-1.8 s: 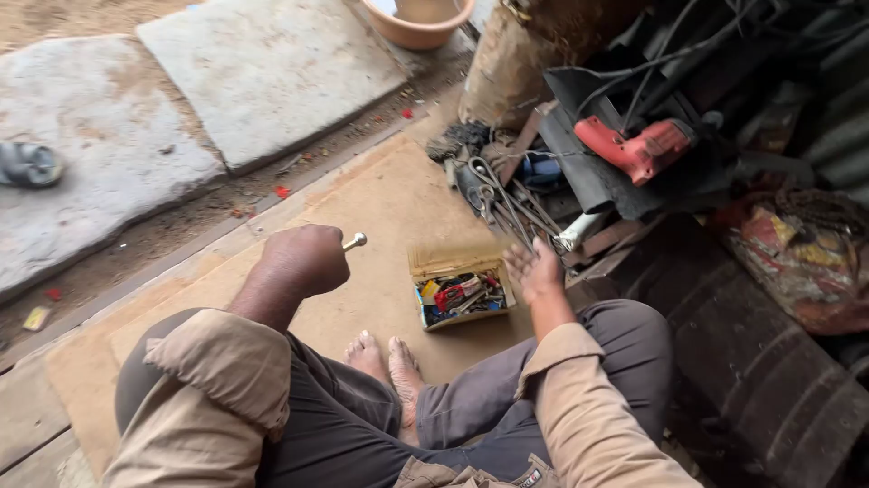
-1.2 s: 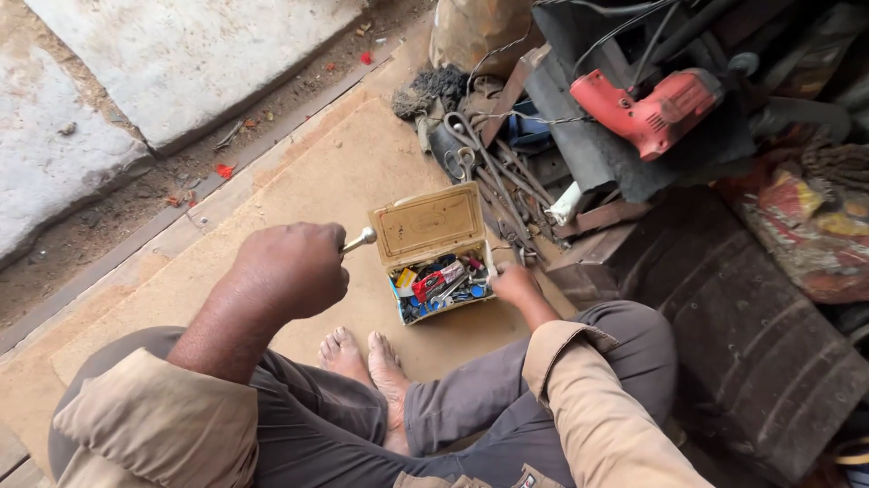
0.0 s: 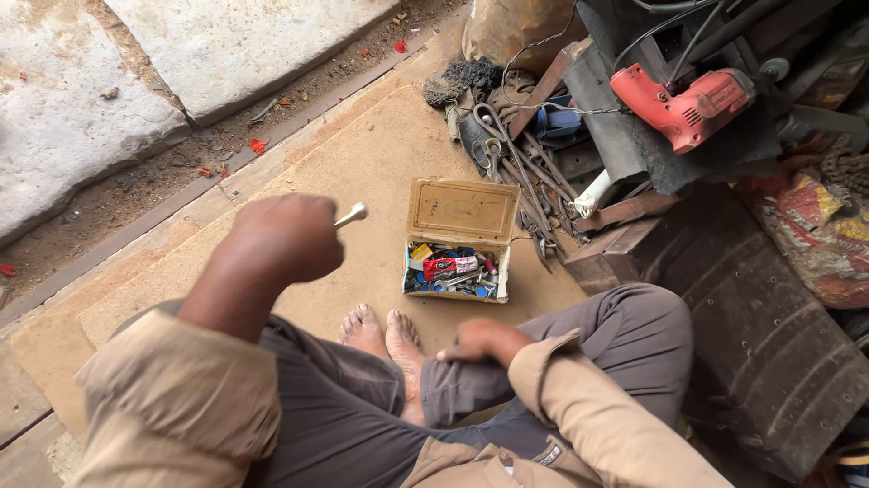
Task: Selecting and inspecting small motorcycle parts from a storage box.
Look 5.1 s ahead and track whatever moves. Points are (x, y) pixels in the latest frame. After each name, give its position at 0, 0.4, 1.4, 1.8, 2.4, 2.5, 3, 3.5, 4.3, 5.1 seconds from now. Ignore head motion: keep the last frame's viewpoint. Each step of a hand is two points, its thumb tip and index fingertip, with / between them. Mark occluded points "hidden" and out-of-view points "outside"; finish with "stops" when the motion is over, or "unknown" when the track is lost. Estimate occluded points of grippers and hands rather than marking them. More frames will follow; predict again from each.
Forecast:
metal tyre pressure gauge: (345, 218) (419, 189) (265, 249) (409, 219) (740, 236) (732, 255) (713, 285) stops
red and white glue tube: (449, 267) (449, 267) (449, 267) (449, 267) (449, 267) (449, 267) (449, 267) (427, 271) (458, 252) (458, 252)
left hand: (320, 245)/(322, 239) (393, 208)/(389, 209) (252, 283)/(238, 287) (384, 243)/(384, 239) (406, 251)/(392, 215) (408, 249)/(394, 211) (400, 260)/(381, 221) (375, 258)/(352, 242) (367, 245)/(361, 233) (397, 224)/(370, 224)
right hand: (443, 354)/(462, 346) (433, 367)/(461, 366) (442, 380)/(452, 375) (434, 304)/(434, 319) (694, 239)/(716, 239) (693, 264)/(704, 264) (601, 222)/(604, 216) (447, 282)/(442, 266) (433, 279)/(428, 267) (434, 233)/(433, 234)

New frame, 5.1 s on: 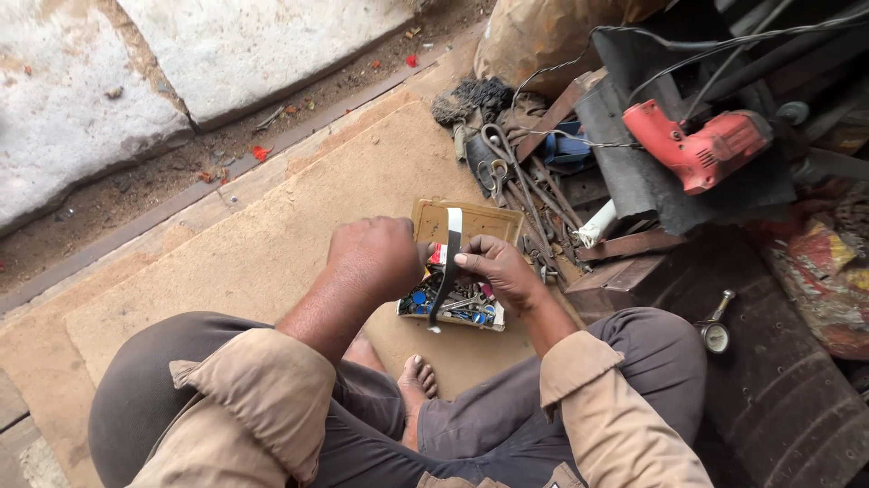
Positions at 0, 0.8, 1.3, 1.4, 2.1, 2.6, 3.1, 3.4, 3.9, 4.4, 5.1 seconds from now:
black and white rubber strip: (448, 267) (450, 223) (462, 231) (455, 242) (458, 237) (449, 259) (410, 162) (464, 204) (440, 187) (387, 204) (448, 249)
left hand: (428, 250)/(399, 246) (450, 216)/(455, 222) (467, 218)/(463, 221) (457, 204)/(454, 207) (457, 197)/(452, 196) (436, 182)/(441, 191) (407, 159)/(416, 168) (467, 203)/(464, 210) (439, 184)/(442, 189) (370, 170)/(379, 173) (433, 215)/(432, 211)
right hand: (460, 257)/(459, 257) (461, 240)/(448, 251) (473, 247)/(457, 257) (449, 288)/(442, 284) (432, 313)/(427, 314) (472, 231)/(459, 206) (453, 340)/(460, 339) (500, 255)/(497, 252) (470, 314)/(469, 316) (510, 322)/(514, 310) (496, 310)/(478, 304)

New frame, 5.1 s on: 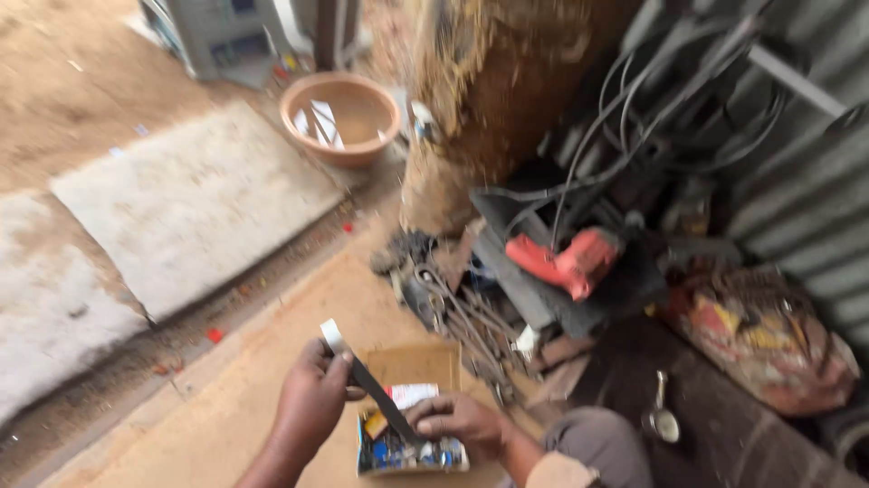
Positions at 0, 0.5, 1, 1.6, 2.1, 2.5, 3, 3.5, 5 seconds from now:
black and white rubber strip: (369, 382) (405, 386) (403, 401) (330, 369) (307, 337) (304, 337) (305, 337) (306, 340) (319, 347)
small yellow matchbox: (375, 424) (375, 424) (375, 424) (375, 424) (391, 430) (403, 434) (384, 382) stops
thin metal tool: hidden hidden hidden hidden hidden hidden hidden (424, 448) (429, 427)
left hand: (348, 355)/(349, 352) (405, 373)/(403, 371) (370, 377)/(360, 382) (315, 350)/(310, 354) (315, 350)/(298, 361) (310, 350)/(294, 359) (310, 353)/(295, 360) (313, 355)/(297, 364) (321, 359)/(308, 372)
right hand: (422, 429)/(408, 427) (425, 445)/(407, 423) (448, 424)/(439, 416) (432, 430)/(426, 424) (403, 448)/(376, 428) (415, 441)/(417, 436) (423, 427)/(420, 420) (442, 457)/(438, 451) (452, 425)/(450, 426)

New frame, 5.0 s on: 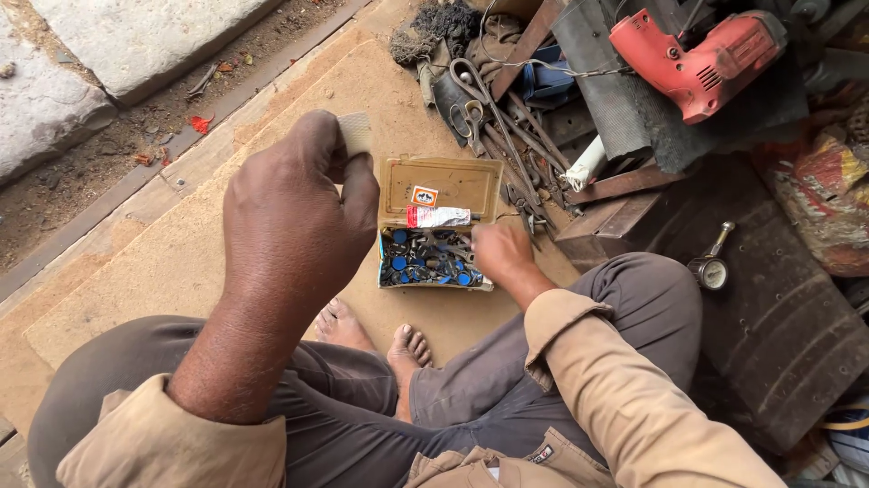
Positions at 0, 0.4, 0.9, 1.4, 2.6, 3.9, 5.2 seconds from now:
black and white rubber strip: (354, 137) (358, 140) (356, 142) (356, 143) (360, 142) (373, 237) (369, 298)
thin metal tool: (459, 249) (459, 248) (465, 242) (454, 244) (417, 275) stops
small round metal part: hidden hidden hidden hidden (444, 247) (493, 206) (469, 204)
left hand: (359, 155)/(340, 172) (361, 159)/(339, 174) (360, 165)/(339, 177) (362, 162)/(339, 173) (358, 159)/(341, 164) (386, 201)/(380, 192) (460, 210)/(451, 215)
right hand: (482, 250)/(479, 250) (495, 261)/(486, 256) (487, 244)/(487, 240) (475, 248)/(475, 244) (449, 253)/(446, 247) (501, 221)/(491, 196) (486, 211)/(486, 199)

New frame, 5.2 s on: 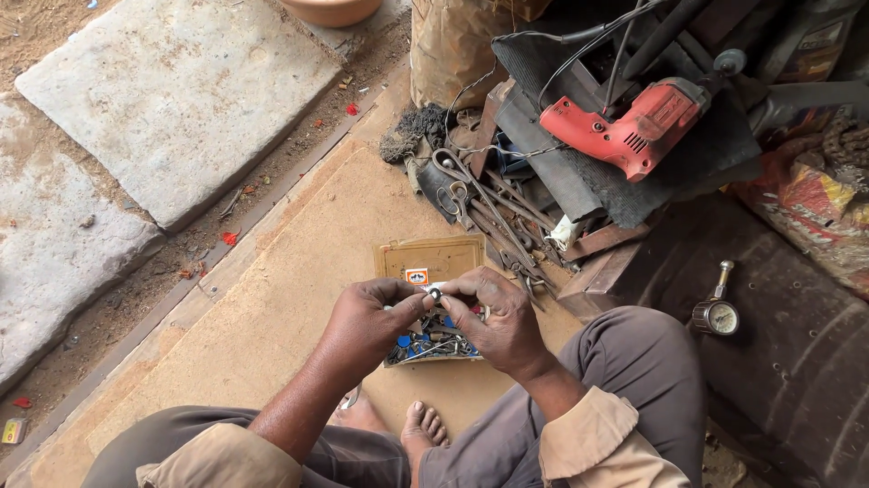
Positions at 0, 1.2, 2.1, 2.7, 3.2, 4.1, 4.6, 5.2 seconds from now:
black and white rubber strip: (352, 393) (429, 295) (437, 292) (391, 311) (363, 389) (433, 294) stops
left hand: (428, 301)/(426, 304) (432, 302)/(426, 298) (442, 315)/(435, 304) (422, 292)/(416, 291) (419, 289)/(425, 294) (420, 296)/(421, 295) (421, 299)/(423, 295) (428, 300)/(426, 299)
right hand: (447, 300)/(444, 290) (453, 300)/(445, 297) (455, 300)/(446, 298) (468, 294)/(464, 297) (453, 304)/(444, 276) (447, 303)/(444, 281) (444, 305)/(442, 283) (444, 308)/(437, 287)

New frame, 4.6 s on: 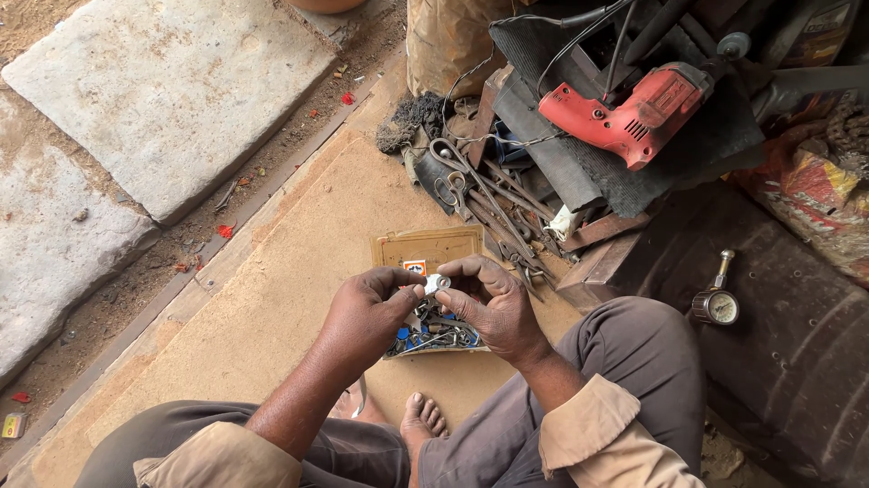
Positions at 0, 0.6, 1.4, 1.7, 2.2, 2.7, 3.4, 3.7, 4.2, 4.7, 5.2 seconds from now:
yellowish hinged parts box: (432, 293) (432, 293) (432, 293) (432, 293) (432, 293) (432, 293) (432, 293) (444, 315) (474, 324) (500, 331) (442, 338)
black and white rubber strip: (432, 286) (427, 287) (427, 305) (424, 307) (424, 293) (427, 289) (427, 294) (374, 303) (303, 303) hidden hidden
left hand: (420, 291)/(421, 286) (427, 291)/(425, 290) (425, 290)/(428, 295) (425, 289)/(431, 293) (422, 284)/(426, 292) (415, 284)/(417, 286) (408, 294)/(403, 299) (394, 297)/(392, 300) (312, 288)/(321, 286) (330, 265)/(340, 268) (355, 261)/(364, 269)
right hand: (443, 296)/(441, 274) (443, 300)/(436, 278) (449, 295)/(436, 292) (451, 294)/(439, 289) (450, 288)/(439, 283) (447, 291)/(440, 272) (439, 301)/(431, 274) (443, 318)/(455, 304) (438, 340)/(439, 308) (432, 335)/(429, 310) (415, 310)/(413, 278)

